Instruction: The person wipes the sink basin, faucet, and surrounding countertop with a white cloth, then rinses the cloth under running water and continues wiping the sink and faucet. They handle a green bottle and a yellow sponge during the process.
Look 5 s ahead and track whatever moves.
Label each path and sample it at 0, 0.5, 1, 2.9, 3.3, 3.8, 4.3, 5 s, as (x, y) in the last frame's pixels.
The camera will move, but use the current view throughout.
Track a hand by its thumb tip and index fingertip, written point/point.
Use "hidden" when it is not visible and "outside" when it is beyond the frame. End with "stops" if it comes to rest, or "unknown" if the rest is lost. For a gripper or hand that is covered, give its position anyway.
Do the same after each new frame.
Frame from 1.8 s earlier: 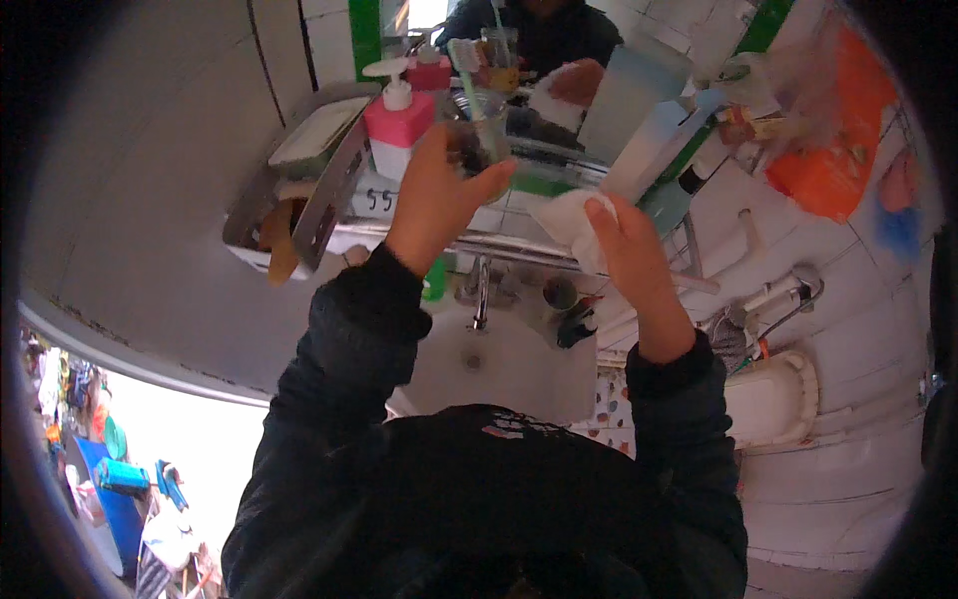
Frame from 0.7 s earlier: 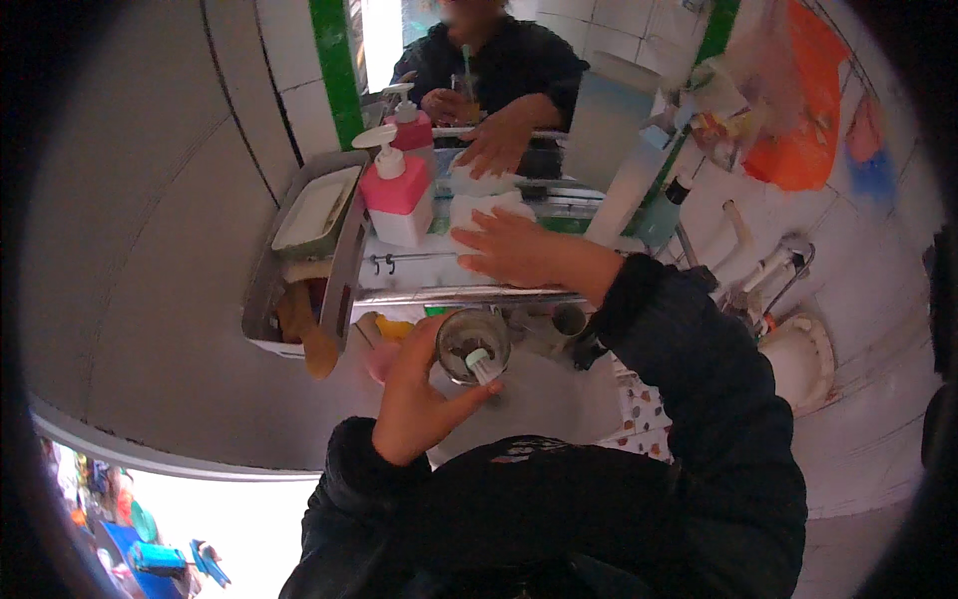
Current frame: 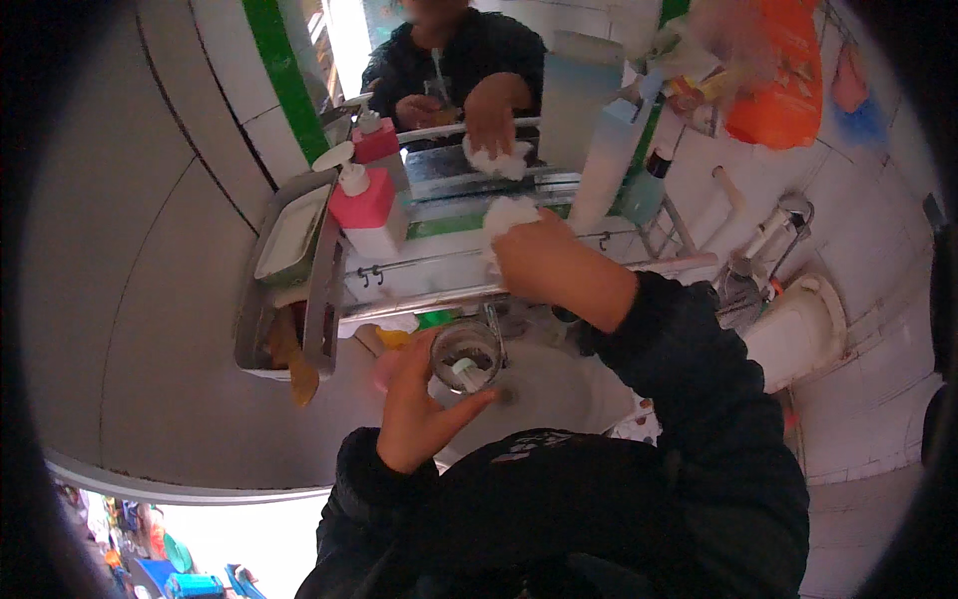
white cloth: (507, 222) (479, 203) (420, 249) (611, 241) (622, 243) (635, 289) (533, 312) (468, 306)
glass jar with green toothbrush: (465, 356) (465, 357) (466, 366) (480, 194) (477, 179) (472, 188) (465, 197) (465, 197)
left hand: (491, 398)/(463, 337) (490, 397)/(458, 333) (493, 407)/(459, 334) (498, 215)/(456, 185) (498, 209)/(456, 175) (483, 212)/(443, 172) (502, 375)/(505, 345) (471, 356)/(461, 333)
right hand: (512, 273)/(509, 262) (477, 243)/(464, 209) (452, 270)/(425, 264) (653, 234)/(623, 224) (658, 252)/(638, 232) (586, 346)/(588, 314) (528, 352)/(512, 324) (480, 340)/(454, 311)

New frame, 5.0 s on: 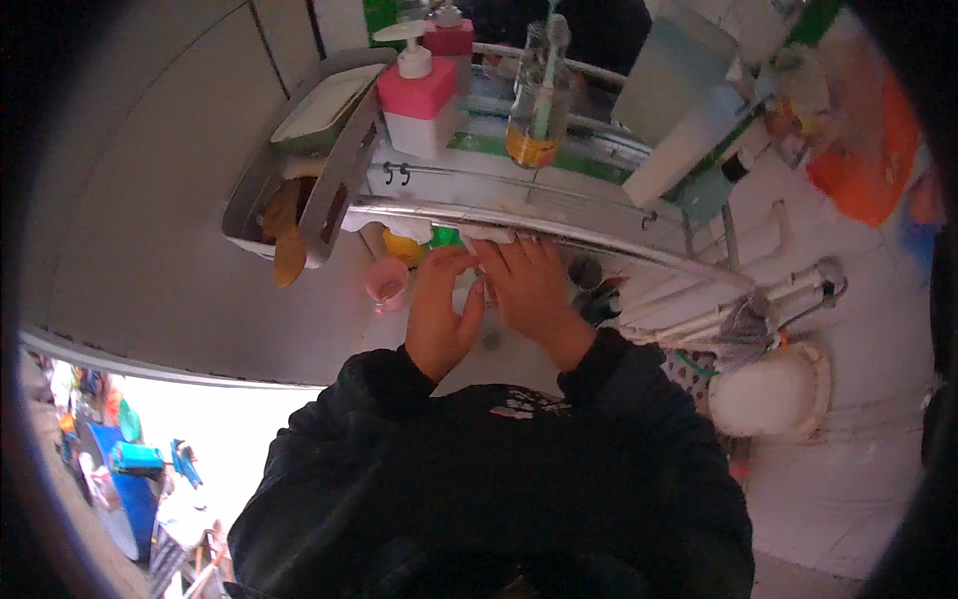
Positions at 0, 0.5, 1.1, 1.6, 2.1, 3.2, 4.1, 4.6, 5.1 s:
white cloth: (491, 237) (546, 282) (628, 231) (452, 138) (399, 136) (397, 159) (515, 178) (561, 212) (735, 258)
pink and white pump bottle: (418, 105) (418, 105) (453, 90) (476, 90) stops
left hand: (478, 289)/(476, 262) (454, 271)/(452, 242) (476, 144)/(418, 100) (458, 252)/(436, 198) (430, 273)/(408, 218) (440, 280)/(425, 231) (443, 270)/(437, 231) (468, 239)/(476, 207) (508, 195)/(510, 163)
right hand: (492, 276)/(476, 237) (573, 330)/(552, 291) (639, 284)/(630, 241) (462, 196)/(441, 154) (380, 180)/(389, 161) (396, 205)/(397, 191) (503, 251)/(494, 203) (543, 259)/(540, 219) (712, 288)/(721, 264)

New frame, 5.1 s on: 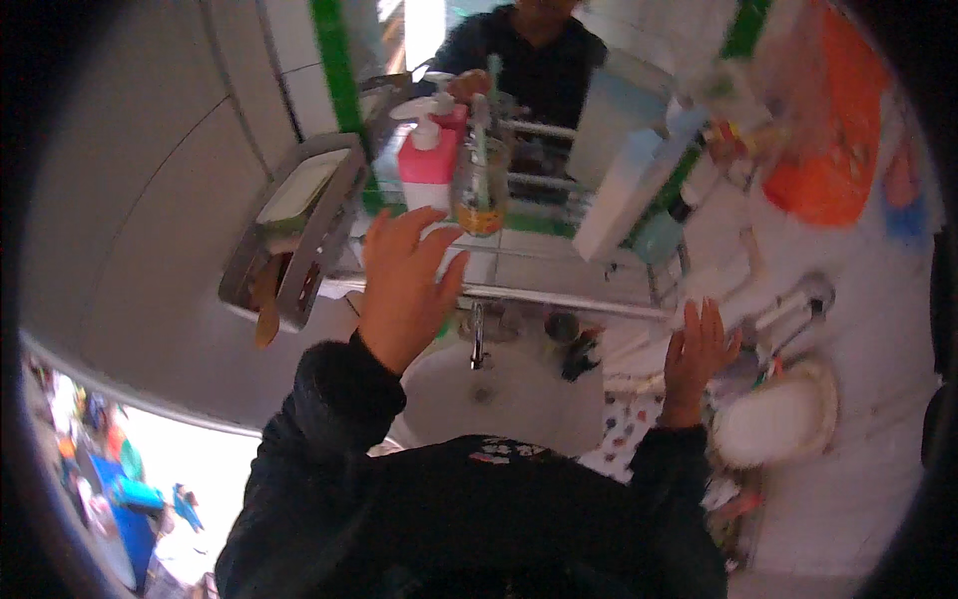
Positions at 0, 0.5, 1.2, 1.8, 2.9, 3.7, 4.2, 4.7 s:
white cloth: (699, 294) (588, 290) (654, 309) (651, 294) (515, 244) (496, 220) (451, 195) (462, 216)
glass jar with green toothbrush: (481, 192) (481, 192) (481, 192) (481, 192) (424, 214) (427, 206) (397, 213) (398, 219)
pink and white pump bottle: (428, 168) (410, 163) (428, 153) (370, 165) stops
left hand: (456, 260)/(455, 231) (496, 154)/(457, 127) (441, 158)/(411, 147) (460, 170)/(420, 122) (435, 193)/(395, 149) (446, 228)/(409, 183) (425, 231)/(384, 196) (422, 229)/(380, 197)
right hand: (679, 327)/(685, 302) (570, 315)/(585, 280) (652, 319)/(660, 294) (633, 326)/(642, 292) (528, 229)/(545, 221) (506, 212)/(492, 191) (469, 234)/(440, 222) (494, 214)/(462, 202)

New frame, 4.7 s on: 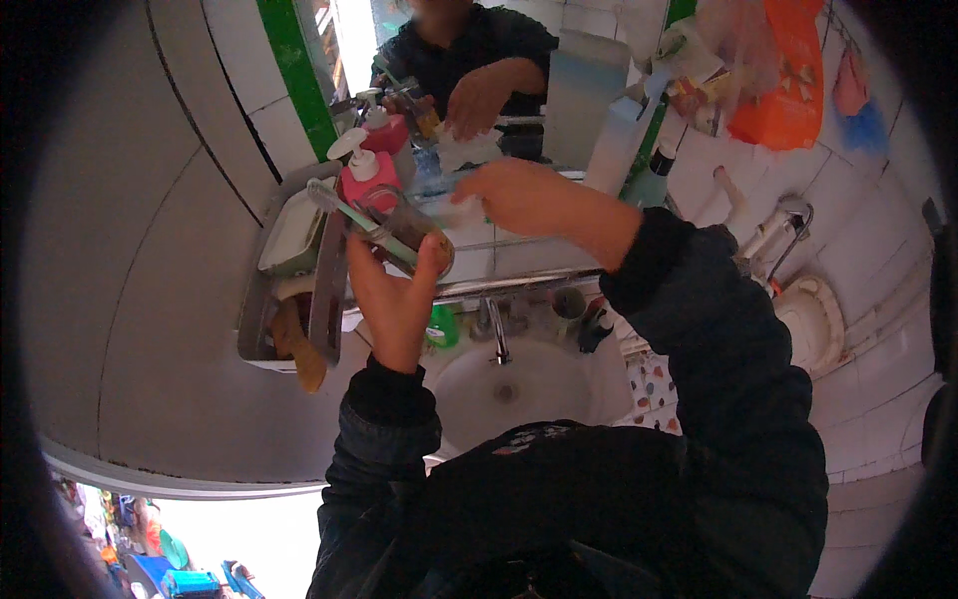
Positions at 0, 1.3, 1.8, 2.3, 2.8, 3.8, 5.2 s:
white cloth: (461, 219) (485, 267) (530, 181) (468, 269) (528, 226) (552, 260) (569, 277)
glass jar with green toothbrush: (404, 235) (404, 241) (407, 234) (402, 239) (420, 202) (439, 200) (453, 202)
left hand: (432, 240)/(380, 217) (420, 238)/(373, 219) (429, 240)/(379, 216) (413, 237)/(367, 215) (452, 223)/(403, 186) (461, 216)/(396, 162) (516, 266)/(503, 262)
right hand: (493, 210)/(458, 205) (506, 260)/(468, 271) (515, 213)/(516, 212) (487, 264)/(455, 259) (559, 244)/(538, 218) (564, 255)/(566, 253) (566, 314)/(558, 291)

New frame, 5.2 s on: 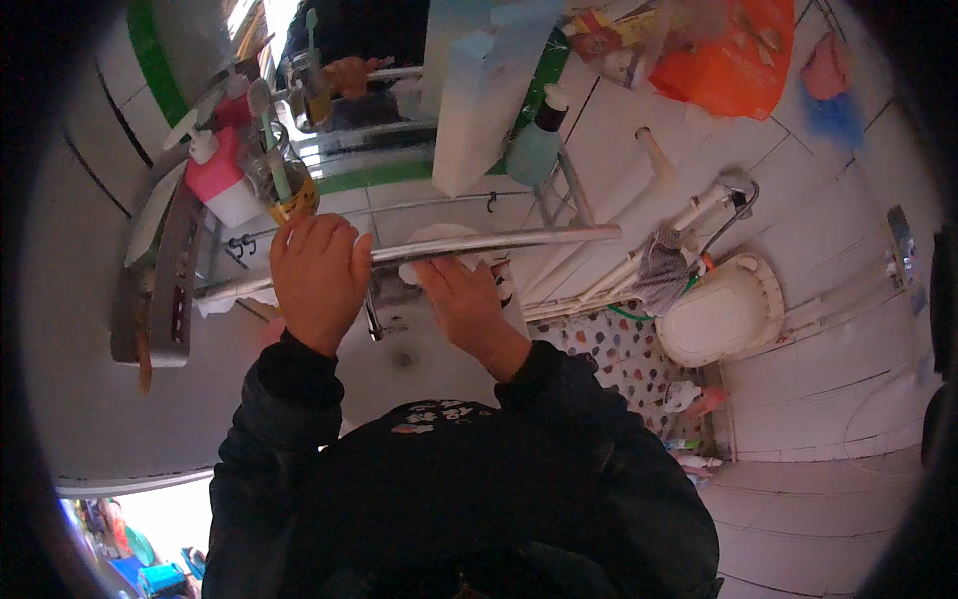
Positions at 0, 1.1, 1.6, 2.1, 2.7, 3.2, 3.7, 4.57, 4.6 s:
white cloth: (439, 249) (630, 277) (553, 207) (376, 150) (436, 164) (429, 167) (476, 223) (522, 158) (521, 166)
light blue and white pouch: (482, 102) outside (292, 29) (278, 74) (279, 92) (259, 93) stops
teal bottle with black neck and white cap: (534, 150) (534, 150) (534, 150) (534, 150) (534, 150) (534, 150) (534, 150) (520, 185) (526, 191)
left hand: (365, 241)/(352, 237) outside (244, 33)/(234, 7) (235, 87)/(222, 58) (242, 107)/(213, 92) (210, 92)/(162, 79) (515, 106)/(529, 49) (500, 144)/(497, 103) (496, 145)/(492, 102)
right hand: (436, 290)/(424, 264) (653, 282)/(649, 249) (579, 225)/(565, 182) (379, 156)/(372, 136) (438, 166)/(441, 164) (377, 197)/(372, 194) (488, 216)/(473, 210) (520, 168)/(522, 121) (521, 177)/(519, 132)

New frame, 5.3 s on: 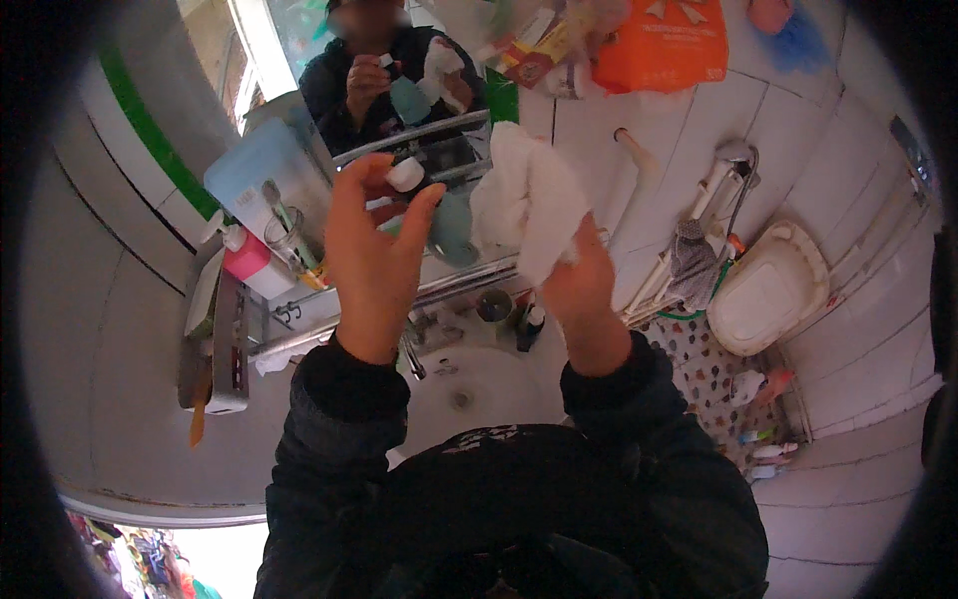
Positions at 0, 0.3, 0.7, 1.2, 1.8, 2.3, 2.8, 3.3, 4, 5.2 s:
white cloth: (528, 199) (470, 216) (503, 239) (448, 313) (550, 252) (519, 131) (454, 198) (523, 221) (470, 167) (529, 182)
teal bottle with black neck and white cap: (448, 222) (435, 214) (436, 221) (488, 281) (368, 225) (391, 211) (388, 222) (377, 220) stops
left hand: (435, 189)/(396, 159) (425, 187)/(401, 176) (363, 180)/(358, 165) (406, 208)/(418, 189) (342, 188)/(330, 165) (380, 184)/(371, 160) (378, 184)/(365, 155) (385, 305)/(373, 276) (403, 316)/(390, 292) (399, 318)/(387, 293)
right hand: (553, 225)/(529, 167) (456, 268)/(469, 199) (499, 249)/(500, 204) (530, 235)/(456, 247) (616, 208)/(563, 190) (531, 144)/(523, 115) (456, 242)/(434, 223) (522, 246)/(517, 231) (478, 207)/(464, 192) (528, 182)/(506, 169)

